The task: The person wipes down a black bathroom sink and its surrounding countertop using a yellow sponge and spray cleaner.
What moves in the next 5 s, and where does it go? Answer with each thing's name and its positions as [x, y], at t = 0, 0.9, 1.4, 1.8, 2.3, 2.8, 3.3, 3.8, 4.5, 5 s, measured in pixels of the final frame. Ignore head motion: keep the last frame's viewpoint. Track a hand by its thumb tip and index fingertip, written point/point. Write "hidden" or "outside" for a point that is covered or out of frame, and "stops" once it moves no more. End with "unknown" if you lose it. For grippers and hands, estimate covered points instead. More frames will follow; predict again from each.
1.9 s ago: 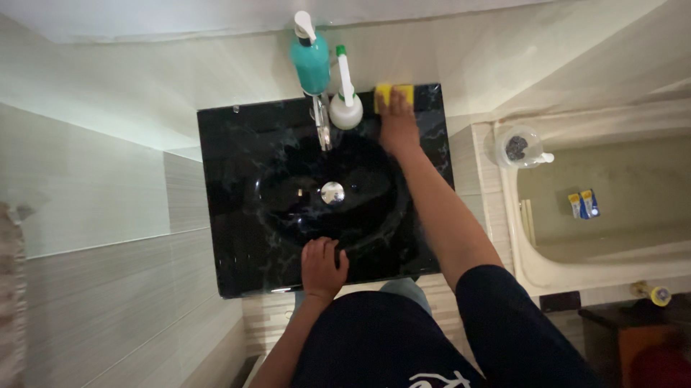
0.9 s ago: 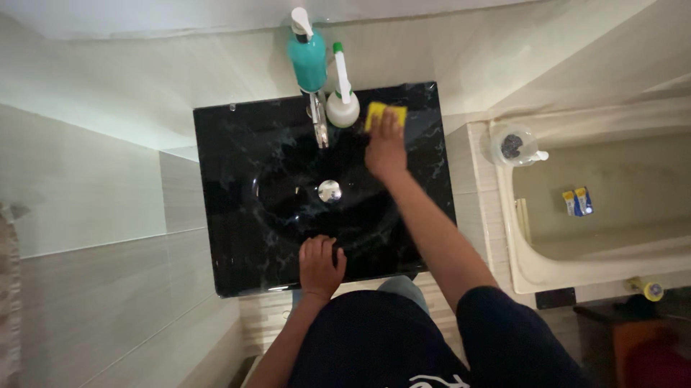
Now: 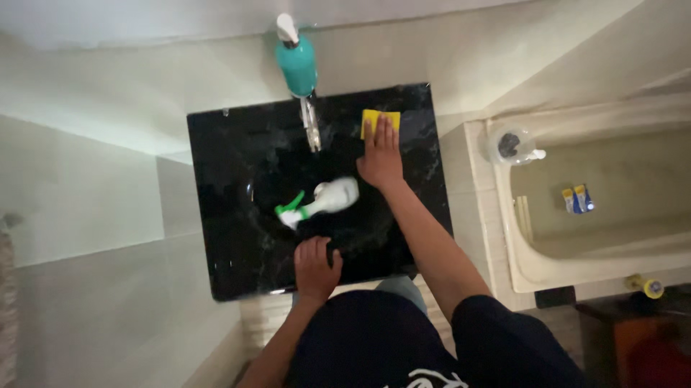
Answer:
yellow sponge: [381, 124] [377, 134] [354, 132] [346, 109] [349, 108] [340, 106] [345, 103] [343, 106] [420, 95] [421, 125]
white spray bottle with green trigger: [330, 198] [330, 191] [275, 127] [282, 105] stops
left hand: [336, 254]/[327, 243] [313, 180]/[310, 179] [272, 120]/[250, 108] [280, 100]/[260, 85] [308, 195]/[296, 180] [318, 225]/[310, 228] stops
right hand: [363, 159]/[373, 120] [367, 172]/[369, 132] [342, 168]/[344, 129] [331, 136]/[332, 104] [337, 135]/[334, 104] [330, 135]/[327, 106] [339, 137]/[335, 105] [340, 132]/[332, 107] [393, 117]/[408, 90] [385, 153]/[412, 118]

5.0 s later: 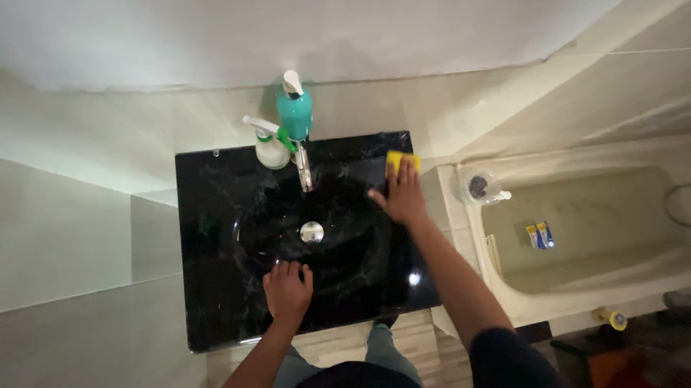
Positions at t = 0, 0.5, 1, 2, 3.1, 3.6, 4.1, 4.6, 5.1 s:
yellow sponge: [403, 165] [402, 202] [401, 174] [399, 223] [374, 167] [345, 163] [334, 157] [335, 161] [328, 152]
right hand: [370, 191]/[394, 159] [370, 237]/[392, 198] [367, 209]/[392, 170] [369, 260]/[388, 220] [342, 199]/[364, 163] [333, 193]/[333, 158] [328, 184]/[322, 155] [328, 189]/[322, 158] [321, 179]/[315, 149]

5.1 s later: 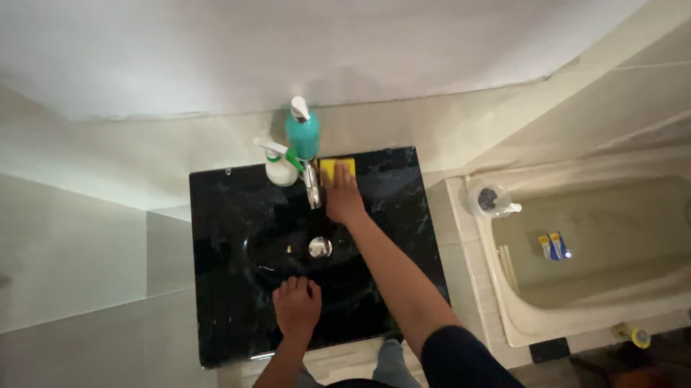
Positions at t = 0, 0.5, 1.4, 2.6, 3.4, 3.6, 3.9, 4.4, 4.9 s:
yellow sponge: [338, 171] [346, 167] [364, 187] [379, 193] [396, 199] [398, 173] [393, 188] [417, 165] [412, 195]
right hand: [331, 198]/[326, 169] [332, 196]/[333, 167] [357, 217]/[351, 182] [371, 225]/[367, 188] [362, 238]/[385, 193] [359, 212]/[386, 169] [359, 228]/[382, 184] [377, 201]/[405, 161] [378, 235]/[401, 188]

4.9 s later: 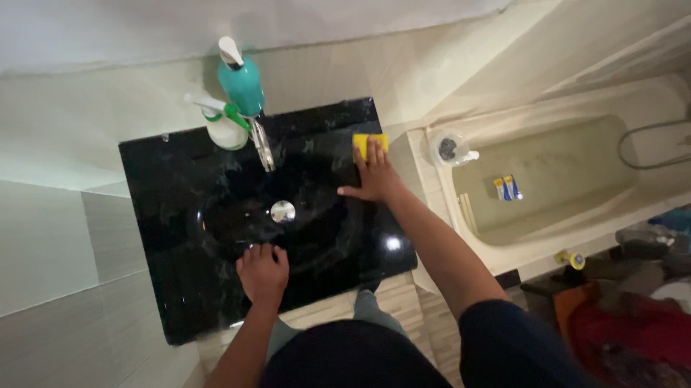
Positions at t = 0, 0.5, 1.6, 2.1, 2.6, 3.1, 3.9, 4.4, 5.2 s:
yellow sponge: [370, 148] [374, 184] [377, 180] [364, 232] [347, 153] [362, 236] [371, 236] [365, 245] [340, 282]
left hand: [276, 247]/[271, 252] [274, 246]/[268, 248] [274, 247]/[268, 250] [271, 246]/[266, 249] [275, 247]/[271, 253] [270, 248]/[264, 249] [301, 278]/[286, 264] [306, 284]/[288, 269] [306, 288]/[294, 267]
right hand: [340, 192]/[359, 141] [342, 230]/[363, 180] [342, 222]/[365, 175] [332, 274]/[350, 227] [321, 188]/[336, 149] [338, 272]/[349, 232] [342, 266]/[358, 230] [342, 275]/[352, 241] [329, 320]/[328, 285]

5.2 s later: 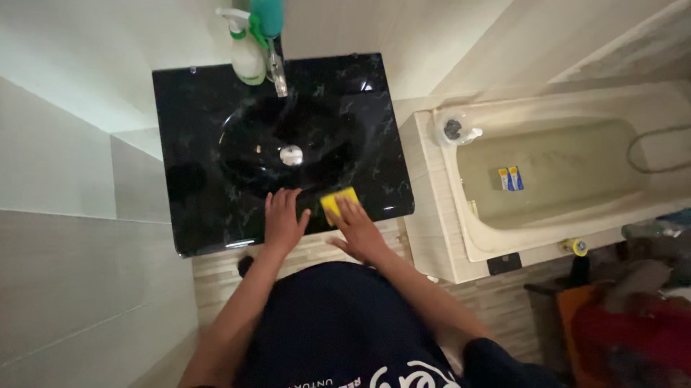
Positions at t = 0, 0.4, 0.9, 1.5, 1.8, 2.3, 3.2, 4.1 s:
yellow sponge: [340, 205] [355, 186] [363, 190] [373, 204] [398, 194] [356, 141] [327, 196] [357, 183]
left hand: [308, 211]/[298, 190] [314, 234]/[298, 194] stops
right hand: [328, 241]/[329, 207] [332, 218]/[343, 186] [339, 220]/[353, 190] [346, 226]/[369, 198] [355, 205]/[386, 187] [334, 167]/[345, 150] [323, 227]/[320, 202] [340, 212]/[351, 183]

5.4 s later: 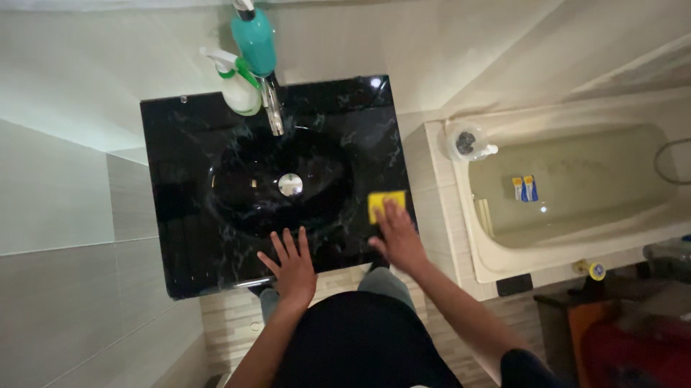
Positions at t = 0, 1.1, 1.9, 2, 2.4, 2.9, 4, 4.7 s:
yellow sponge: [387, 206] [383, 116] [328, 114] [363, 102] [303, 112] [308, 105] [383, 154] [383, 146]
right hand: [368, 241]/[375, 207] [356, 142]/[374, 112] [322, 143]/[319, 117] [352, 130]/[358, 103] [303, 138]/[296, 116] [308, 129]/[301, 112] [348, 189]/[374, 151] [340, 182]/[374, 144]

